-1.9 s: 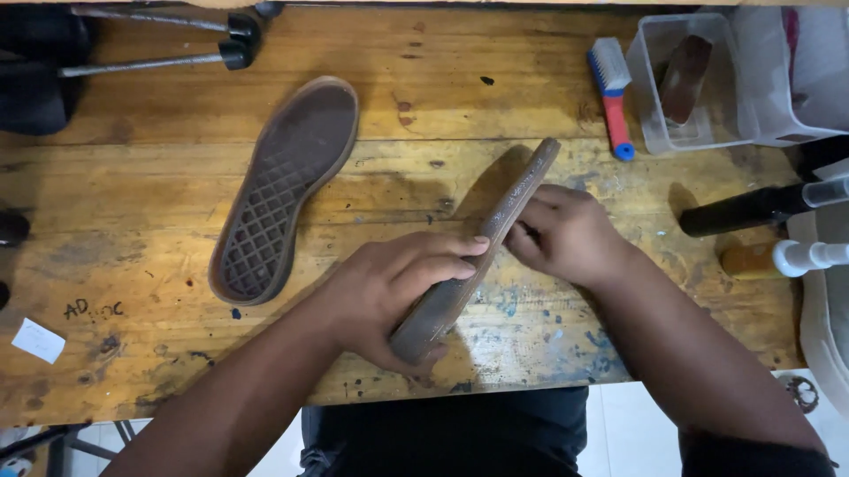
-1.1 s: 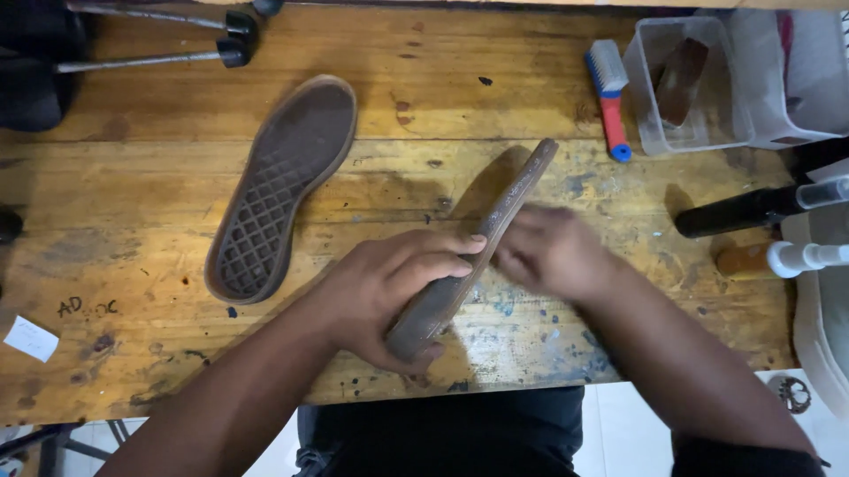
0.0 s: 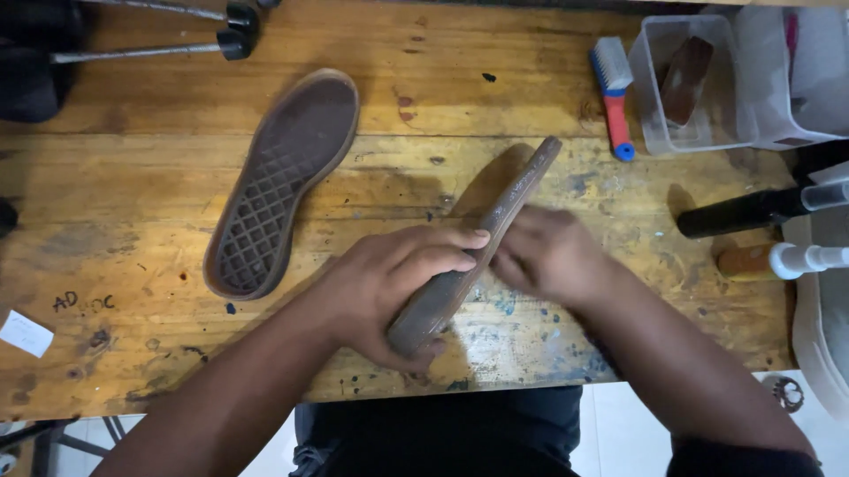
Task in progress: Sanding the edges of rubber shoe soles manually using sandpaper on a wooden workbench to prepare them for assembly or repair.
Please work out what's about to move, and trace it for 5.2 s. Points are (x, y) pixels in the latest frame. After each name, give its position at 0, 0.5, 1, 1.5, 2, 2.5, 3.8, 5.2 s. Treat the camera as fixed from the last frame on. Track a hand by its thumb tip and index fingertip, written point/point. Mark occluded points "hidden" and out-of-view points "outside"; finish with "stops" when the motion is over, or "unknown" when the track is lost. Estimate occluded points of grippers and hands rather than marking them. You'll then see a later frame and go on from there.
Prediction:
left hand: (444, 357)/(471, 262) (444, 376)/(473, 263) (443, 378)/(473, 264) (441, 382)/(473, 265) (436, 374)/(472, 269) (436, 369)/(472, 270) stops
right hand: (495, 242)/(493, 242) (508, 223)/(506, 229) (499, 238)/(496, 241) (497, 240)/(493, 235) (508, 219)/(509, 217) (502, 232)/(502, 232) (520, 208)/(518, 216) (499, 228)/(498, 223)

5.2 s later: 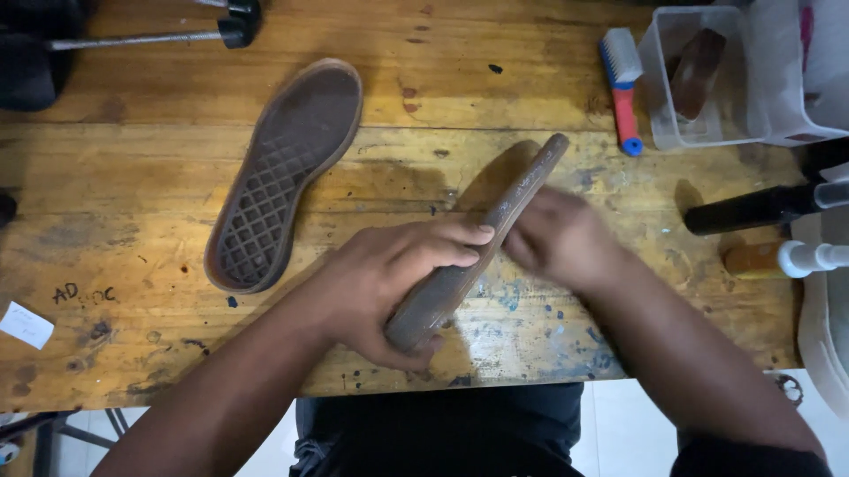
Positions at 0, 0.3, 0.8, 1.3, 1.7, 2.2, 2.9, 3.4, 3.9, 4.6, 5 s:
left hand: (440, 363)/(475, 257) (442, 368)/(474, 258) (443, 371)/(477, 259) (443, 365)/(475, 261) (442, 363)/(475, 260) (441, 367)/(475, 262) (442, 364)/(475, 258) (439, 368)/(474, 261) (441, 361)/(473, 255) (436, 366)/(470, 254) (429, 345)/(463, 250)
right hand: (504, 225)/(503, 220) (508, 221)/(507, 221) (516, 209)/(520, 213) (497, 234)/(486, 227) (512, 217)/(514, 218) (495, 232)/(497, 238) (511, 213)/(509, 214) (497, 233)/(495, 236) (507, 213)/(507, 217) (501, 225)/(506, 235) (507, 221)/(510, 235)

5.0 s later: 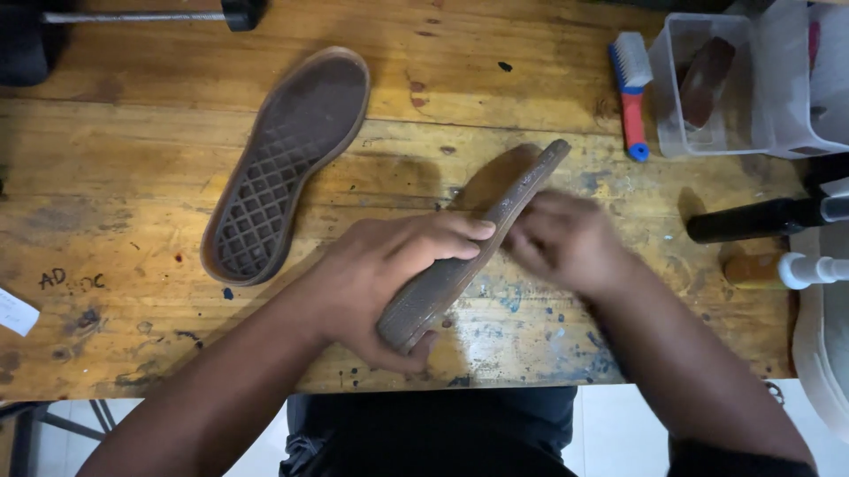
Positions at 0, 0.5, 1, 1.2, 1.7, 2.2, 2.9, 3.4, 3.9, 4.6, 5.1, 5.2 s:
left hand: (436, 344)/(476, 249) (435, 345)/(475, 246) (432, 345)/(474, 247) (433, 343)/(473, 246) (437, 344)/(474, 249) (435, 346)/(472, 251) (438, 352)/(474, 253) (438, 364)/(473, 253) (435, 364)/(474, 254) (437, 363)/(473, 254) (438, 354)/(473, 253) (441, 356)/(475, 255)
right hand: (517, 220)/(519, 234) (510, 228)/(509, 230) (528, 209)/(530, 221) (507, 232)/(512, 245) (508, 230)/(510, 235) (518, 219)/(522, 228) (502, 237)/(508, 249) (507, 231)/(507, 236) (489, 253)/(491, 251) (504, 239)/(502, 241) (493, 251)/(494, 252) (499, 245)/(502, 248)

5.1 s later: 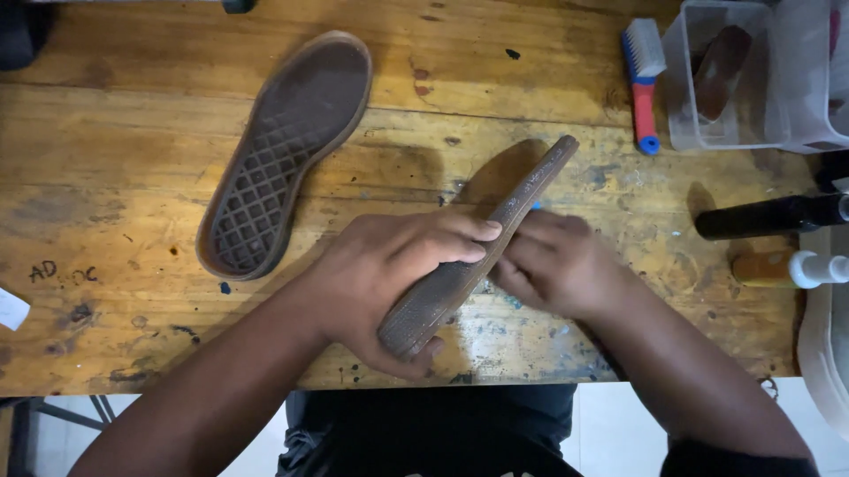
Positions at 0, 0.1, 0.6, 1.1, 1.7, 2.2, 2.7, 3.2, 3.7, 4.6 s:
left hand: (443, 357)/(481, 253) (445, 359)/(482, 255) (443, 360)/(480, 252) (444, 374)/(480, 255) (448, 367)/(482, 253) (442, 371)/(481, 252) (448, 372)/(483, 255) (447, 371)/(483, 257) (449, 370)/(487, 257) (446, 377)/(484, 255)
right hand: (498, 249)/(499, 249) (504, 242)/(507, 245) (499, 248)/(503, 250) (512, 230)/(512, 231) (512, 231)/(515, 234) (493, 255)/(498, 253) (506, 238)/(507, 234) (507, 239)/(511, 240) (500, 247)/(503, 242) (528, 218)/(528, 229)

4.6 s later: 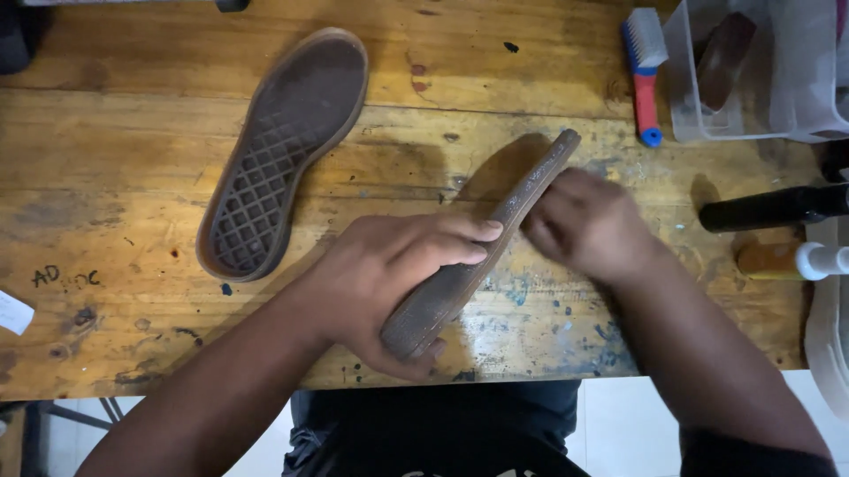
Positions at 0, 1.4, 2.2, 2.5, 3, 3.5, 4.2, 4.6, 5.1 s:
small folded piece of sandpaper: hidden hidden hidden hidden (563, 193) (583, 157) (592, 149) (586, 147) (582, 147)
left hand: (445, 377)/(482, 254) (446, 378)/(483, 257) (446, 368)/(481, 255) (443, 376)/(482, 256) (447, 360)/(479, 251) (452, 346)/(483, 247) (456, 353)/(485, 253) (447, 351)/(481, 247) (446, 361)/(476, 248)
right hand: (527, 215)/(527, 226) (508, 233)/(503, 226) (538, 197)/(549, 213) (535, 200)/(537, 204) (574, 184)/(568, 193) (604, 151)/(588, 166) (612, 146)/(592, 172) (601, 144)/(589, 161) (601, 140)/(591, 153)

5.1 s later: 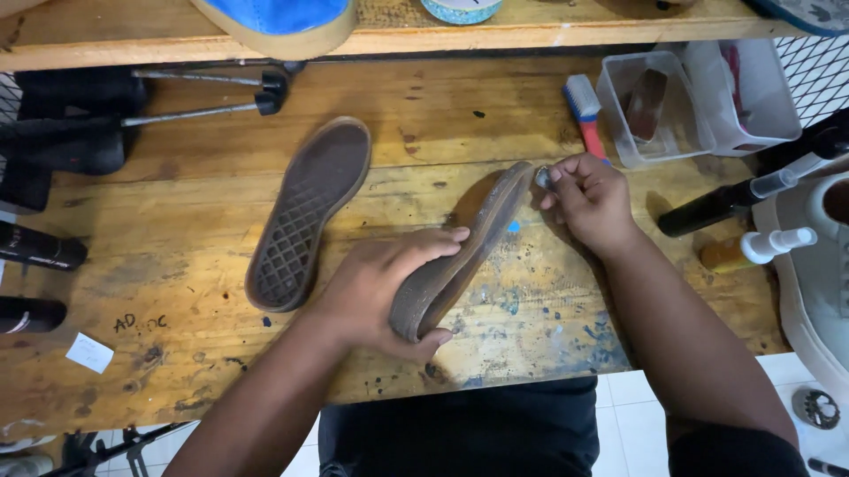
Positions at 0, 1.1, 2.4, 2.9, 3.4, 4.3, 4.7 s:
brown rubber shoe sole: (464, 252) (465, 244) (445, 228) (450, 229) (466, 236) (456, 245) (454, 237)
small folded piece of sandpaper: (543, 178) (529, 183) (525, 196) (535, 196) (543, 197) (538, 191) (533, 188)
left hand: (446, 340)/(457, 246) (433, 265)/(451, 221) (436, 282)/(433, 228) (424, 275)/(422, 230) (466, 289)/(445, 247) (515, 197)/(508, 133) (508, 159)/(526, 144)
right hand: (556, 171)/(550, 181) (542, 179)/(538, 181) (524, 197)/(524, 184) (528, 197)/(530, 190) (528, 200)/(528, 193) (540, 187)/(531, 160) (527, 191)/(548, 174)

